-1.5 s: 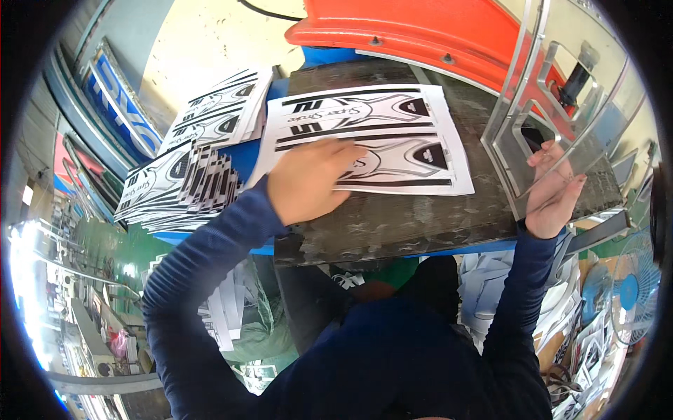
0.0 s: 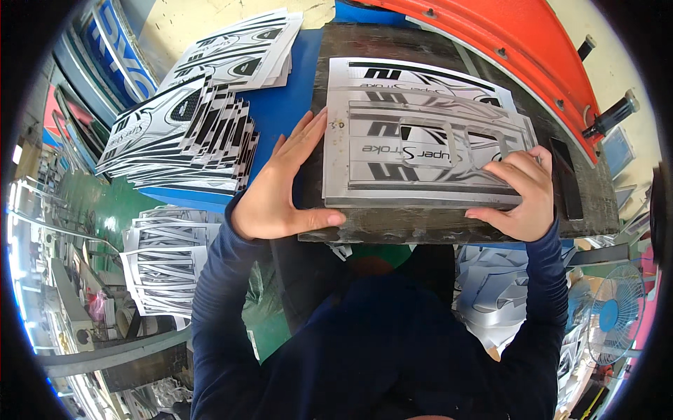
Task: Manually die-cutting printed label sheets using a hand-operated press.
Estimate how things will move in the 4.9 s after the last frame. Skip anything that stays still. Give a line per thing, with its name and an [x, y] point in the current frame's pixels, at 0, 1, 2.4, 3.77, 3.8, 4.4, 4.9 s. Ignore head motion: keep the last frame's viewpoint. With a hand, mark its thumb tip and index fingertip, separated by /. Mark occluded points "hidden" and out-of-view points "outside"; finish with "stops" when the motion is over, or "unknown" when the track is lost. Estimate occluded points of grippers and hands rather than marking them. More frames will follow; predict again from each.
clear acrylic cutting die: [431, 154] [436, 165] [437, 168] [432, 155] [432, 155] [441, 159] [441, 159]
orange press swing arm: [505, 47] [505, 47] [505, 47] [505, 47] [505, 47] [505, 47] [485, 9]
left hand: [338, 221]/[324, 116] [322, 219]/[326, 125] [320, 220]/[309, 126] [321, 222]/[324, 127] [323, 222]/[325, 127] [318, 200]/[310, 109] [305, 175]/[302, 103]
right hand: [475, 218]/[494, 170] [491, 224]/[508, 146] unknown

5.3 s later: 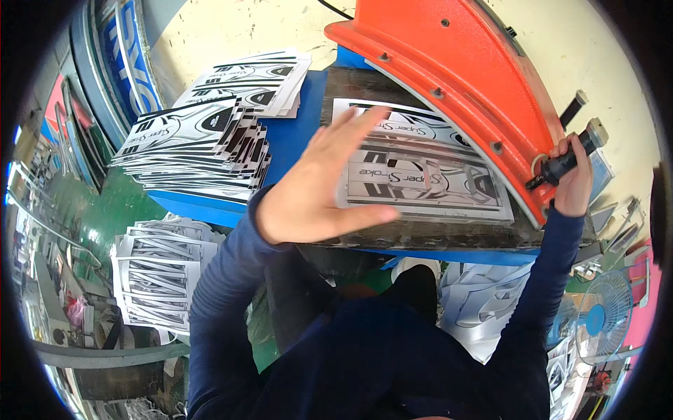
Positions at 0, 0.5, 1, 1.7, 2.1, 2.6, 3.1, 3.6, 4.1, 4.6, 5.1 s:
orange press swing arm: [468, 73] [481, 128] [428, 130] [431, 133] [456, 132] [499, 100] [485, 78] [469, 63] [482, 79] [502, 99] [502, 99]
left hand: [381, 210]/[380, 114] [481, 145]/[524, 48] [297, 60]/[253, 20] [304, 96]/[238, 28] [310, 165]/[268, 90] [325, 200]/[306, 134] [309, 179]/[312, 146] [313, 193]/[322, 148] [311, 194]/[328, 152] [309, 192]/[324, 153] [312, 203]/[325, 148]
right hand: [575, 138]/[568, 138] [587, 132]/[605, 116] [568, 126]/[589, 119] [567, 127]/[591, 116] [580, 123]/[595, 112] [613, 160]/[594, 126] [582, 125]/[574, 130] [578, 114]/[574, 120] [564, 139]/[574, 140] [476, 223]/[481, 180] [451, 228]/[460, 189]

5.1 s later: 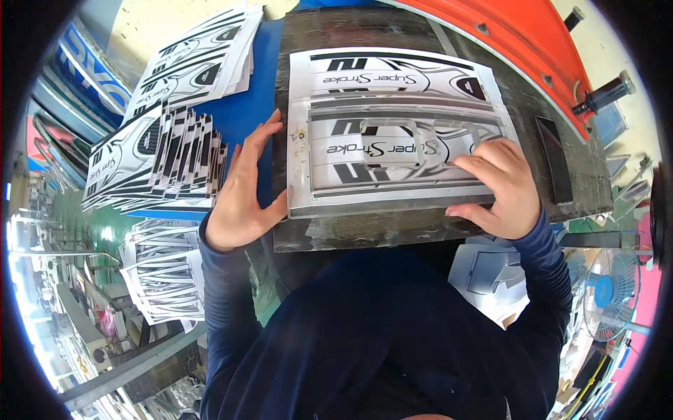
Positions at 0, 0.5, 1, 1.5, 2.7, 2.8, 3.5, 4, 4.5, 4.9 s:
clear acrylic cutting die: [405, 155] [456, 74] [575, 115] [571, 123] [554, 96] [552, 95] [569, 76] [432, 94] [401, 128] [400, 132]
white printed label sheet: [397, 118] [397, 118] [397, 118] [403, 109] [396, 114] [396, 114] [407, 116] [404, 182] stops
cut Super Stroke label: hidden [410, 149] [410, 149] [412, 146] hidden [62, 148] [128, 156] stops
left hand: [283, 191]/[283, 126] [289, 184]/[299, 121] [413, 204]/[423, 132] [423, 176]/[424, 159] [37, 199]/[26, 181] [59, 200]/[55, 172] [390, 175]/[396, 109] [334, 191]/[321, 103] [308, 203]/[284, 106] [307, 206]/[288, 111]
right hand: [452, 212]/[465, 161] [515, 191]/[511, 137] [581, 188]/[555, 133] [576, 189]/[551, 136] [579, 185]/[551, 135] [579, 186]/[551, 135] [564, 199]/[561, 151] [486, 177]/[507, 130] [450, 193]/[463, 145] [449, 196]/[460, 148]

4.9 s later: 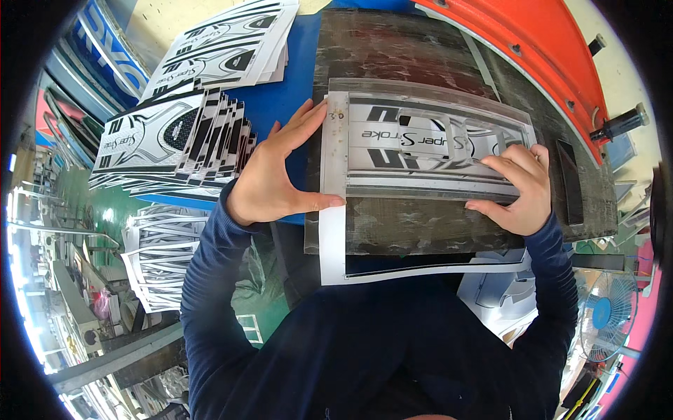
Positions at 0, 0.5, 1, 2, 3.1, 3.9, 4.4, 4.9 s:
clear acrylic cutting die: [431, 142] [428, 143] [437, 152] [443, 152] [439, 150] [429, 149] [433, 145] [440, 142]
orange press swing arm: [531, 47] [531, 47] [531, 47] [531, 47] [531, 47] [531, 47] [531, 47] [513, 25]
left hand: [337, 207]/[326, 108] [331, 207]/[324, 109] [305, 207]/[310, 114] [302, 208]/[298, 114] [304, 209]/[306, 117] unknown
right hand: [474, 209]/[490, 164] [482, 213]/[495, 153] [502, 212]/[531, 140] [499, 216]/[529, 138] [502, 215]/[529, 141] [508, 215]/[530, 140] [512, 214]/[532, 141] [629, 108]/[625, 106]

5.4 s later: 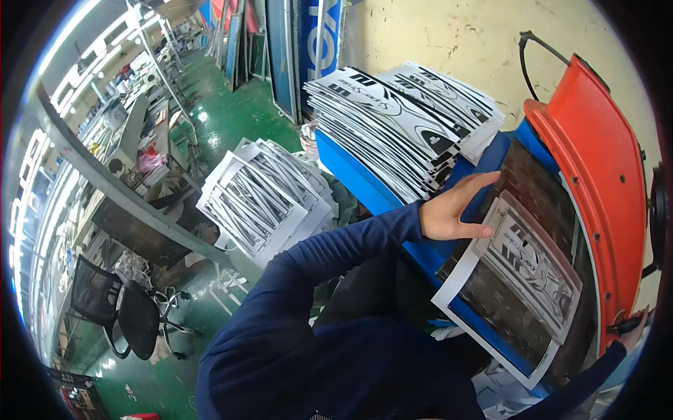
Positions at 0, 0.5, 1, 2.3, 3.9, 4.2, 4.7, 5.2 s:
orange press swing arm: [599, 178] [600, 193] [576, 213] [560, 238] [604, 203] [606, 189] [599, 185] [599, 185]
left hand: [488, 238]/[497, 175] [543, 315]/[595, 240] [588, 283]/[639, 224] [531, 184]/[505, 87] [468, 265]/[488, 192] [466, 264]/[487, 193] stops

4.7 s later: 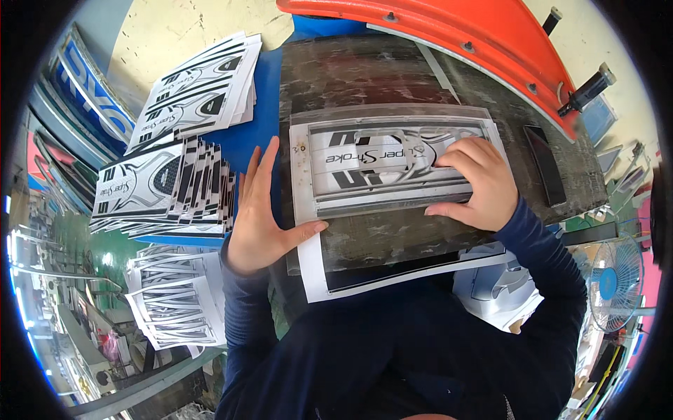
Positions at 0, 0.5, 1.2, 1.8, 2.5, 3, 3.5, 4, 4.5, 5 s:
clear acrylic cutting die: [397, 163] [395, 138] [551, 116] [549, 121] [534, 96] [541, 88] [562, 129] [571, 141] [568, 149] [569, 139]
white printed label sheet: [400, 205] [400, 205] [400, 205] [400, 205] [400, 205] [400, 205] [400, 205] [244, 276] [181, 307] [181, 307]
cut Super Stroke label: [397, 160] [397, 160] [431, 160] [441, 141] hidden [130, 199] [130, 199] [130, 199] [130, 199] hidden
left hand: [319, 225]/[277, 142] [319, 224]/[276, 143] [415, 192]/[421, 137] [408, 147]/[406, 138] [64, 204]/[58, 182] [281, 245]/[269, 206] [318, 263]/[283, 207] [147, 306]/[134, 278] [76, 219]/[61, 213] [219, 129]/[212, 98]
right hand: [433, 212]/[445, 164] [455, 194]/[461, 151] [567, 163]/[527, 129] [572, 164]/[524, 126] [576, 164]/[536, 124] [572, 161]/[540, 122] [596, 176]/[568, 130] [606, 181]/[581, 135] [602, 184]/[577, 143] [594, 191]/[571, 150]

